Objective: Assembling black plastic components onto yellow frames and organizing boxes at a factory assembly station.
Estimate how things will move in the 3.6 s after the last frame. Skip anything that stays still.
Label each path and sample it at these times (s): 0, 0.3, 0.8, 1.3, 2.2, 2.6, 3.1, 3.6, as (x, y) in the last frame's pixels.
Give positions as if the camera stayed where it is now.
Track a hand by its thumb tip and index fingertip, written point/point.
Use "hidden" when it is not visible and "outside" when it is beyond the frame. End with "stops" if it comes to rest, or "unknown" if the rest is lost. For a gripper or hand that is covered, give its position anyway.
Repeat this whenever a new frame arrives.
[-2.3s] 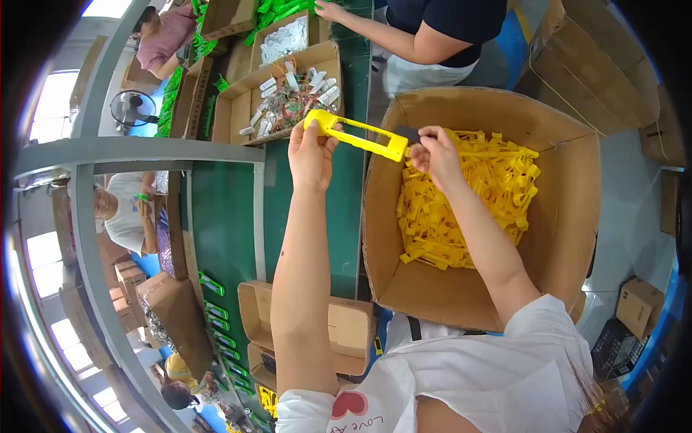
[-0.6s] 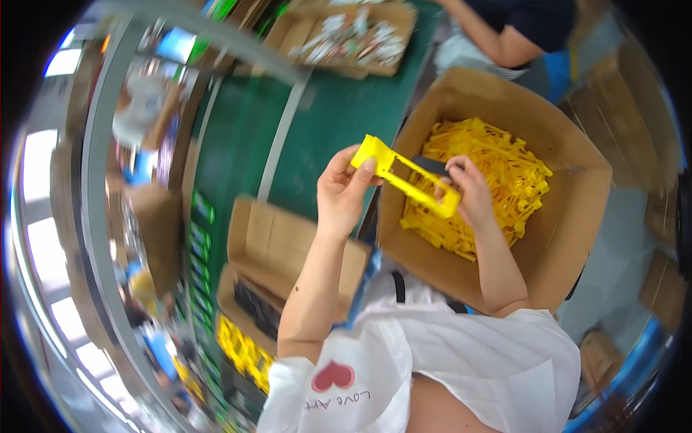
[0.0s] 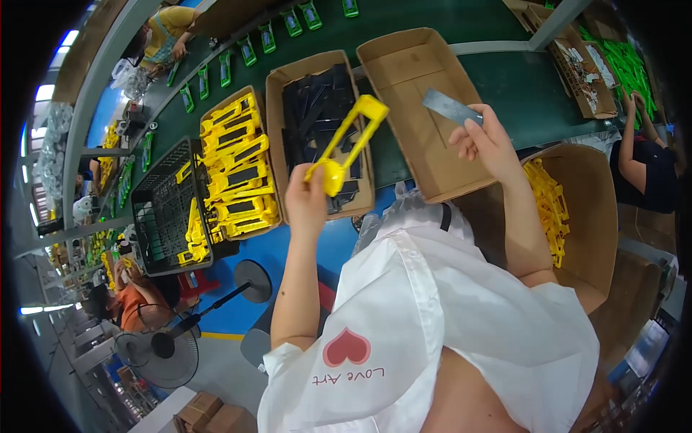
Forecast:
yellow plastic frame: (346, 145) (311, 187) (298, 163) (337, 130) (328, 175) (267, 193) (273, 191) (242, 163)
black rectangular panel: (452, 109) (327, 177) (328, 173) (358, 159) (341, 167) (279, 187) (275, 192) (250, 162)
left hand: (321, 171)/(320, 172) (287, 198)/(295, 191) (278, 183)/(288, 177) (327, 158)/(319, 140) (307, 182)/(310, 174) (251, 198)/(258, 191) (262, 205)/(256, 203) (238, 169)/(229, 174)
right hand: (467, 122)/(461, 114) (346, 173)/(354, 176) (345, 171)/(357, 183) (358, 160)/(363, 177) (359, 157)/(365, 161) (290, 178)/(302, 179) (282, 185)/(299, 181) (248, 169)/(260, 152)

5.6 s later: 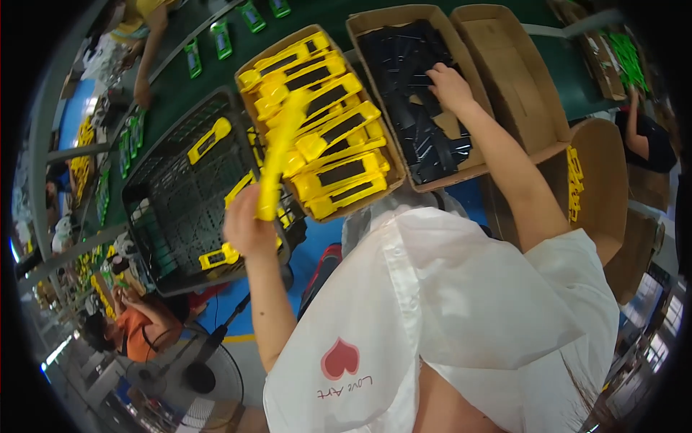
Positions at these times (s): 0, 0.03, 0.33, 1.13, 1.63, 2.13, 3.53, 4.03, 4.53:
yellow plastic frame: (281, 155) (302, 155) (365, 161) (358, 173) (294, 149) (322, 140) (363, 177) (328, 135) (318, 122)
black rectangular panel: hidden hidden (443, 92) (407, 148) (377, 147) (369, 153) (366, 176) (334, 132) (324, 120)
left hand: (245, 199)/(240, 189) (262, 200)/(260, 191) (318, 208)/(312, 212) (324, 223)/(319, 237) (312, 185)/(326, 167) (328, 174)/(340, 163) (344, 192)/(337, 185) (317, 125)/(303, 111) (226, 187)/(222, 183)
right hand: (430, 86)/(429, 78) (431, 87)/(432, 82) (442, 101)/(447, 102) (408, 149)/(394, 139) (375, 152)/(373, 139) (391, 139)/(385, 147) (379, 164)/(394, 149) (385, 126)/(389, 111) (427, 116)/(427, 97)

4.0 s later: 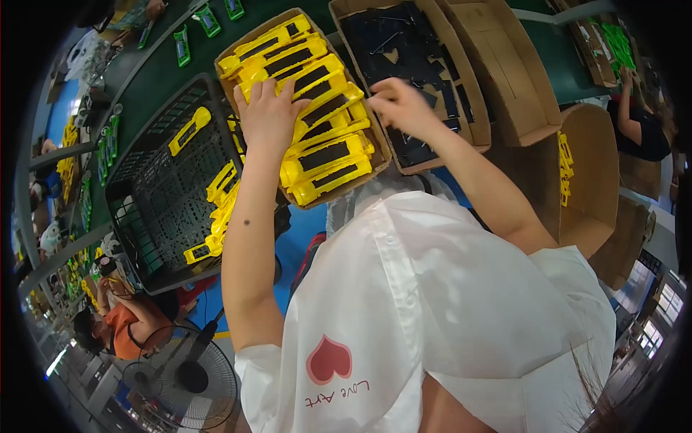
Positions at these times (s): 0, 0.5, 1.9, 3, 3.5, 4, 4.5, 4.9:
yellow plastic frame: (316, 113) (298, 104) stops
black rectangular panel: (322, 109) (299, 104) stops
yellow plastic frame: hidden (231, 167) (286, 116) (290, 117) (339, 146) (348, 152) (347, 135) (325, 129)
black rectangular panel: hidden hidden (368, 120) (361, 135) (347, 141) (349, 149) (351, 133) hidden
left hand: (305, 103)/(291, 88) (211, 170)/(208, 166) (282, 150)/(290, 137) (288, 162)/(287, 147) (311, 162)/(315, 155) (319, 168)/(317, 157) (334, 142)/(317, 148) (320, 122)/(287, 93)
right hand: (375, 104)/(380, 90) (419, 97)/(420, 78) (395, 110)/(395, 116) (387, 122)/(394, 127) (367, 134)/(377, 132) (365, 136)/(385, 124) (348, 147)/(366, 109) (424, 81)/(436, 73)

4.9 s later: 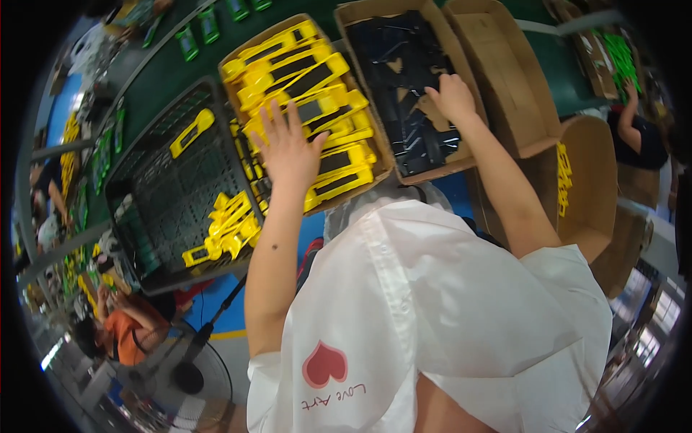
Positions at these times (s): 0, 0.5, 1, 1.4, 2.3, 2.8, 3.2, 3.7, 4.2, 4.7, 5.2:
yellow plastic frame: hidden (242, 200) (212, 188) (323, 157) (345, 137) (374, 160) (368, 162) (301, 143) (319, 114) (320, 128) (334, 169)
black rectangular panel: hidden hidden (419, 97) (420, 93) (385, 97) (393, 95) (393, 96) (371, 124) (354, 145) (355, 128) (346, 162)
left hand: (322, 131)/(290, 101) (218, 218)/(218, 204) (210, 211)/(193, 208) (290, 193)/(248, 173) (321, 179)/(314, 169) (305, 188)/(327, 179) (316, 200)/(282, 174) (290, 183)/(295, 173) (300, 165)/(298, 145) (300, 184)/(292, 160) (301, 186)/(307, 179)
right hand: (426, 91)/(438, 83) (447, 118)/(450, 110) (439, 114)/(443, 110) (418, 122)/(417, 110) (394, 98)/(395, 95) (397, 90)/(405, 89) (405, 96)/(413, 93) (392, 121)/(397, 129) (357, 150)/(360, 151) (370, 135)/(372, 138) (359, 161)/(369, 160)

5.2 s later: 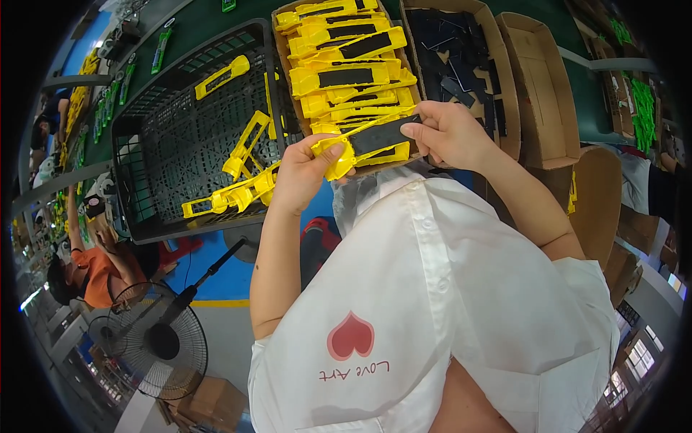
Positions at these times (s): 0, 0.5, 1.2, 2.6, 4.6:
yellow plastic frame: (368, 141) (380, 138) (389, 140) (355, 127) (355, 127)
black rectangular panel: (384, 134) (386, 135) (393, 140) (358, 126) (358, 126)
yellow plastic frame: (247, 144) (247, 144) (247, 144) (247, 139) (489, 200)
left hand: (340, 145)/(345, 141) (354, 144)/(355, 138) (380, 144)/(362, 147) (234, 144)/(224, 138) (448, 154)/(451, 141)
right hand: (406, 131)/(414, 133) (408, 130)/(424, 118) (390, 150)/(410, 128) (474, 93)/(478, 95) (485, 197)/(484, 193)

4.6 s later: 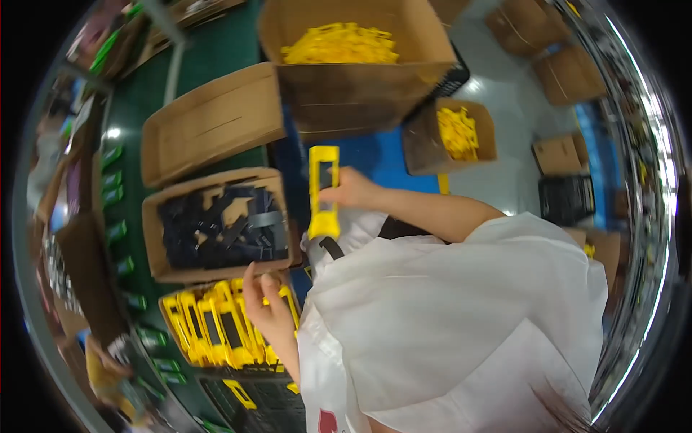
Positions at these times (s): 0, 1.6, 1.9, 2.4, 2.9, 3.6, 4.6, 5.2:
black rectangular panel: (327, 179) (223, 189) (261, 261) (241, 317) (245, 319) (264, 322) hidden (237, 384)
yellow plastic frame: hidden (298, 391) (256, 400) (224, 352) (217, 347) (271, 334) (259, 300) (241, 381)
left hand: (266, 278)/(257, 269) (303, 400)/(305, 400) (276, 408)/(270, 398) (258, 362)/(250, 344) (249, 358)/(242, 344) (270, 352)/(268, 342) (265, 306)/(267, 319) (227, 384)/(243, 379)
right hand: (320, 199)/(319, 193) (232, 203)/(231, 197) (249, 264)/(255, 262) (238, 315)/(232, 310) (247, 320)/(251, 309) (256, 315)/(258, 302) (264, 307)/(250, 281) (238, 301)/(253, 304)

